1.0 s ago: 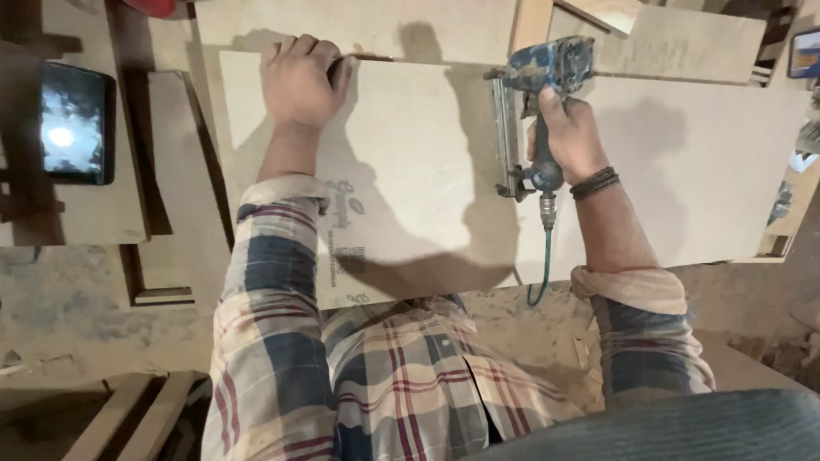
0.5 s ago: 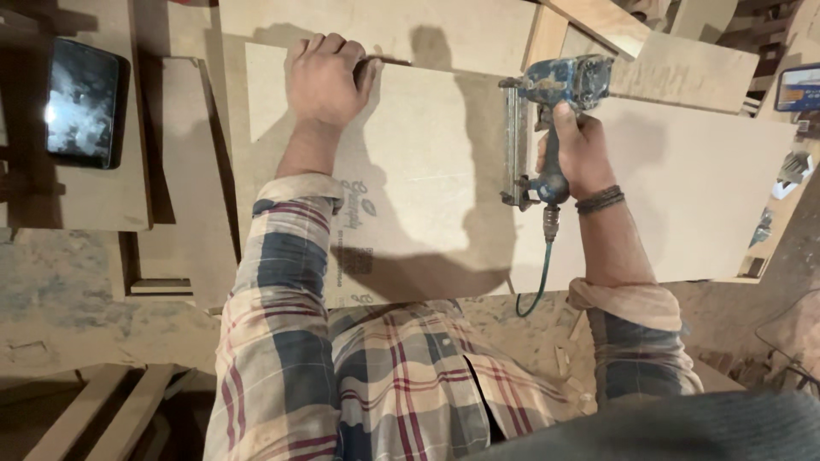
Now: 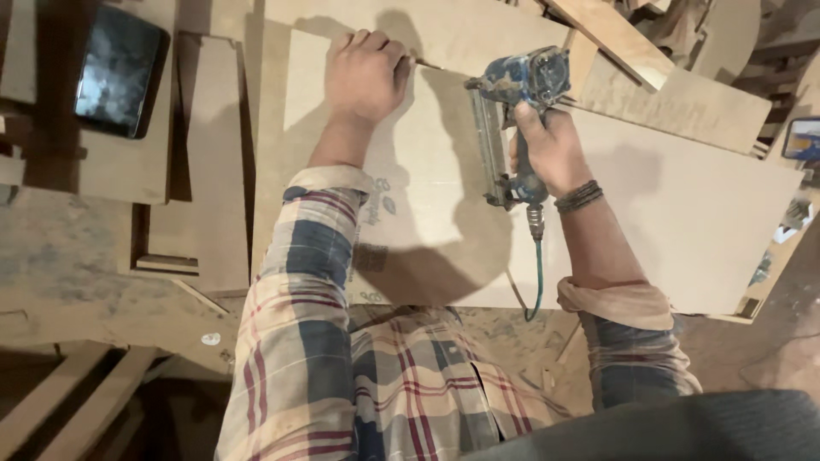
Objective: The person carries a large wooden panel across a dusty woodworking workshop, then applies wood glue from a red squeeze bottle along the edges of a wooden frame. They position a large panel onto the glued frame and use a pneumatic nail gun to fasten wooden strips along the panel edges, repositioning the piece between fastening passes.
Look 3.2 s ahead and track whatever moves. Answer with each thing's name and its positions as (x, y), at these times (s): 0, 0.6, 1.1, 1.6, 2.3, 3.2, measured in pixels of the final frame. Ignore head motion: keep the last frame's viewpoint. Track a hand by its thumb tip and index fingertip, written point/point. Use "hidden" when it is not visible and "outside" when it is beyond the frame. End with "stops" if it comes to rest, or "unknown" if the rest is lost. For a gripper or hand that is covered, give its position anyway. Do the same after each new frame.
blue pneumatic nail gun: (520, 118) (463, 87) (433, 75) (422, 104) (538, 265) (622, 242)
large wooden panel with printed logo: (528, 192) (509, 179) (510, 186) (513, 186) (552, 239) (520, 224)
left hand: (408, 60)/(398, 59) (323, 54)/(285, 38) (294, 65)/(291, 70) (292, 62)/(282, 65) (288, 114)/(276, 112) (236, 244)/(186, 236)
right hand: (523, 104)/(512, 131) (459, 69)/(461, 105) (428, 48)/(435, 94) (413, 90)/(426, 124) (525, 279)/(550, 275) (529, 244)/(554, 228)

